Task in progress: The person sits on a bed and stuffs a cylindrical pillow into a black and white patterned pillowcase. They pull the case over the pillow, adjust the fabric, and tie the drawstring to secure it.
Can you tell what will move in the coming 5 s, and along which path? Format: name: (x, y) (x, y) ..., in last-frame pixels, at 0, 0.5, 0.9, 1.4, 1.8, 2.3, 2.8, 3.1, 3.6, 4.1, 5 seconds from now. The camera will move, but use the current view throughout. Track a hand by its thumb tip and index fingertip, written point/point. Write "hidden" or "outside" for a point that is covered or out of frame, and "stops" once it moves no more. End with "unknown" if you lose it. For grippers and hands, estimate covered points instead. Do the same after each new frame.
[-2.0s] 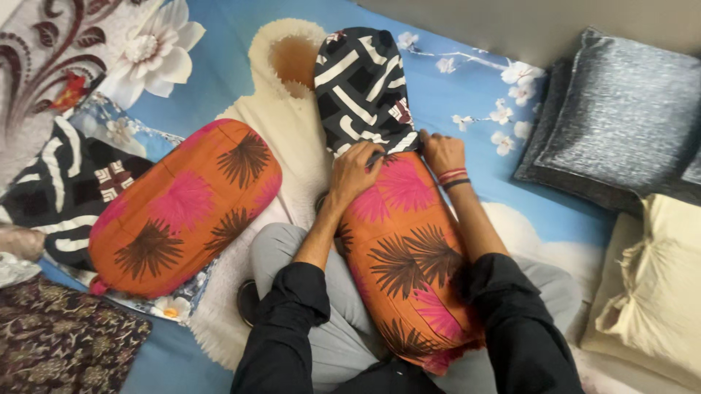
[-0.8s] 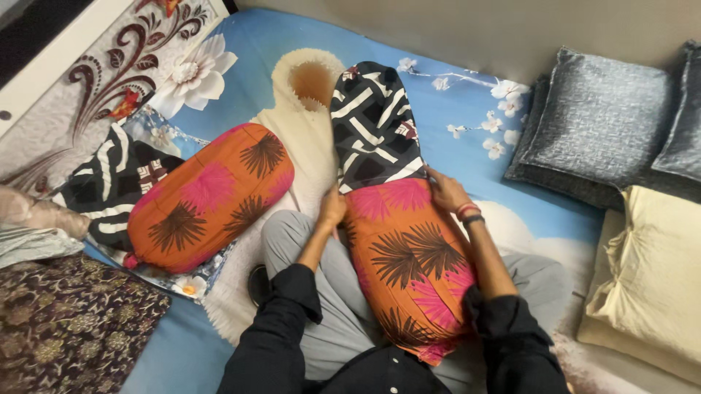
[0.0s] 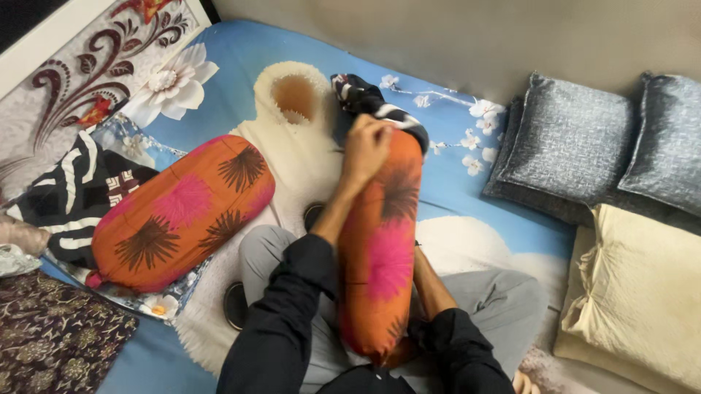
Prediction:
orange and pink bolster pillow: (380, 243) (401, 236) (398, 234) (407, 236) (408, 233) (414, 242) (412, 238) (417, 258) (412, 257) (410, 245) (409, 267)
black and white patterned pillowcase: (375, 107) (356, 116) (355, 115) (367, 113) (368, 111) (389, 119) (388, 118) (383, 139) (377, 143) (379, 133) (383, 141)
left hand: (389, 126)/(392, 124) (421, 150)/(420, 146) (396, 138)/(393, 137) (417, 151)/(412, 139) (424, 137)/(422, 135) (441, 168)/(440, 163) (357, 155)/(367, 135) (355, 204)/(360, 185) (338, 108)/(334, 125) (368, 66)/(365, 59) (369, 202)/(362, 200)
right hand: (417, 193)/(415, 187) (458, 185)/(459, 181) (405, 185)/(425, 165) (446, 167)/(442, 164) (432, 171)/(428, 161) (445, 163)/(448, 166) (447, 168)/(446, 161) (448, 178)/(447, 174) (442, 180)/(445, 177) (438, 175)/(439, 172) (444, 190)/(446, 187)

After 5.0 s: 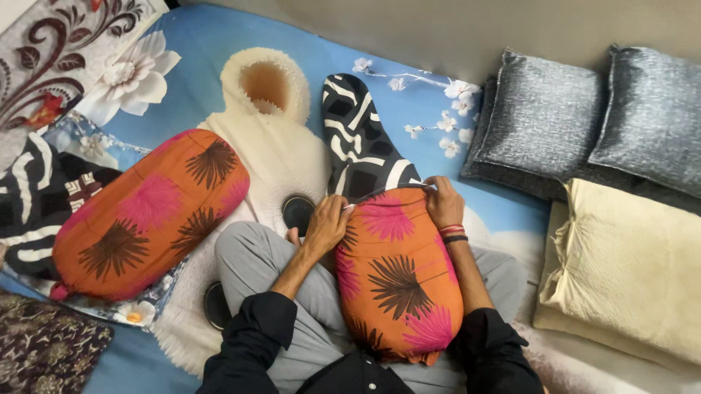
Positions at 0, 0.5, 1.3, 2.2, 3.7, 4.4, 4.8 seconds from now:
orange and pink bolster pillow: (396, 268) (394, 255) (359, 230) (343, 231) (390, 201) (384, 198) (386, 197)
black and white patterned pillowcase: (361, 142) (357, 127) (360, 110) (355, 115) (391, 91) (385, 100) (388, 99)
left hand: (352, 207)/(345, 206) (392, 163)/(397, 157) (331, 142)/(336, 128) (330, 146)/(342, 135) (364, 127)/(363, 119) (367, 135)/(372, 122) (381, 114)/(380, 110)
right hand: (427, 188)/(429, 184) (413, 199)/(418, 184) (331, 178)/(368, 147) (358, 192)/(360, 178) (381, 176)/(423, 142) (372, 168)/(411, 130) (360, 168)/(401, 131)

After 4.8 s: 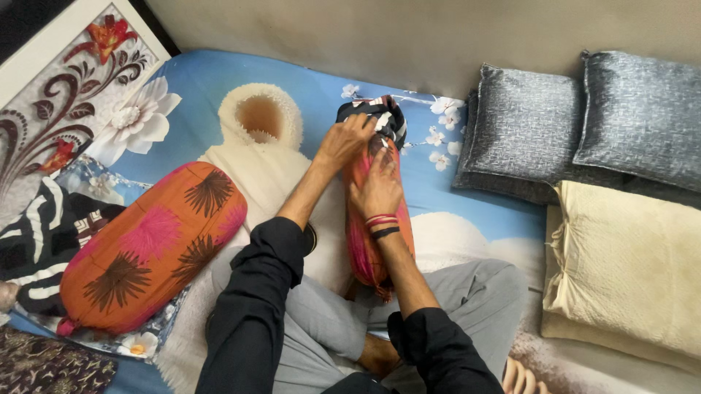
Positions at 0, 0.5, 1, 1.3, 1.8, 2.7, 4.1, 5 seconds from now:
orange and pink bolster pillow: (378, 210) (380, 213) (344, 217) (340, 214) (378, 200) (383, 194) (366, 233) (372, 234)
black and white patterned pillowcase: (372, 118) (370, 121) (330, 128) (315, 127) (362, 112) (357, 113) (352, 143) (368, 154)
left hand: (368, 133)/(366, 129) (371, 156)/(365, 152) (343, 152)/(341, 145) (339, 140)/(340, 138) (336, 138)/(343, 121) (363, 146)/(361, 145) (326, 176)/(326, 177) (373, 112)/(364, 98)
right hand: (352, 184)/(387, 147) (343, 188)/(374, 159) (382, 193)/(384, 190) (364, 181)/(371, 166) (371, 178)/(384, 150) (353, 172)/(367, 146) (381, 169)/(384, 168) (372, 163)/(384, 176)

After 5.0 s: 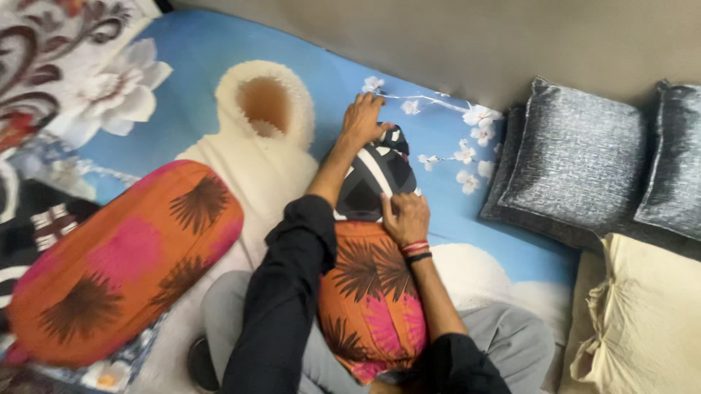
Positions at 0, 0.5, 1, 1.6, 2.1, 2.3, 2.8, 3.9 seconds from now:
orange and pink bolster pillow: (372, 279) (368, 272) (359, 276) (346, 291) (362, 277) (364, 278) (369, 283) (352, 278)
black and white patterned pillowcase: (378, 177) (361, 153) (358, 157) (338, 176) (352, 161) (347, 158) (367, 169) (369, 158)
left hand: (390, 124)/(381, 105) (323, 93)/(309, 81) (320, 208)/(324, 208) (297, 223)/(300, 222) (342, 230)/(339, 214) (376, 217)/(381, 209) (394, 214)/(398, 207) (356, 199)/(362, 188)
right hand: (383, 194)/(394, 210) (386, 193)/(396, 208) (387, 196)/(389, 201) (347, 244)/(351, 234) (417, 213)/(416, 205) (410, 212)/(411, 204) (400, 242)/(414, 217) (359, 237)/(405, 208)

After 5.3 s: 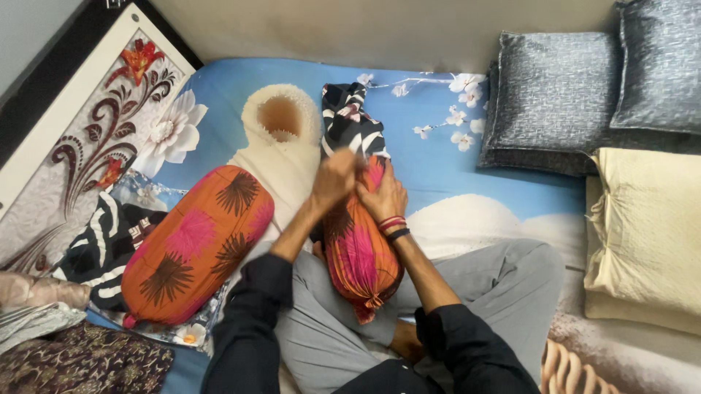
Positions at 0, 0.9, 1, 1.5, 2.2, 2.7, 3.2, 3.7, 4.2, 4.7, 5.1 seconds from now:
orange and pink bolster pillow: (360, 224) (345, 228) (344, 228) (345, 222) (351, 221) (339, 226) (350, 224) (347, 228) (348, 230) (400, 208) (390, 226)
black and white patterned pillowcase: (350, 123) (328, 120) (326, 120) (331, 116) (333, 110) (324, 118) (328, 120) (321, 124) (331, 129) (371, 125) (369, 140)
left hand: (357, 161)/(357, 160) (332, 141)/(327, 146) (331, 140)/(325, 146) (341, 142)/(327, 146) (327, 150)/(334, 143) (320, 132)/(325, 138) (325, 149)/(335, 142) (342, 156)/(336, 148) (348, 166)/(348, 165) (349, 178)/(351, 172) (342, 188)/(340, 185)
right hand: (359, 184)/(389, 159) (357, 159)/(351, 158) (349, 158)/(354, 150) (349, 144)/(345, 149) (358, 147)/(353, 140) (321, 159)/(333, 142) (349, 134)/(343, 143) (364, 118)/(350, 119) (337, 239)/(364, 191) (361, 233)/(361, 195) (373, 208)/(372, 203)

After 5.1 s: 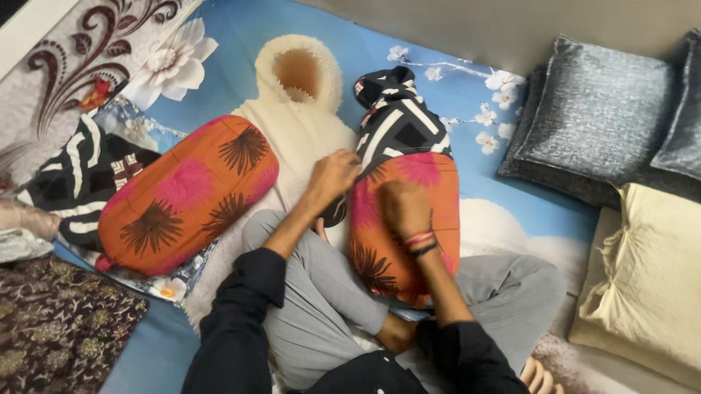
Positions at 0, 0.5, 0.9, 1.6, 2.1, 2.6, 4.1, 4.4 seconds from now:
orange and pink bolster pillow: (403, 217) (399, 208) (395, 211) (399, 215) (400, 219) (403, 227) (358, 210) (348, 203)
black and white patterned pillowcase: (399, 120) (399, 111) (402, 120) (411, 130) (414, 143) (418, 153) (363, 116) (355, 113)
left hand: (359, 167)/(357, 163) (381, 151)/(388, 139) (413, 166)/(413, 164) (402, 176)/(406, 169) (394, 192)/(402, 181) (357, 200)/(363, 181) (335, 159)/(337, 151) (311, 144)/(315, 126)
right hand: (389, 195)/(388, 189) (414, 162)/(413, 158) (428, 160)/(442, 155) (463, 201)/(462, 187) (460, 211)/(458, 195) (462, 221)/(467, 208) (329, 191)/(354, 161) (390, 163)/(392, 160)

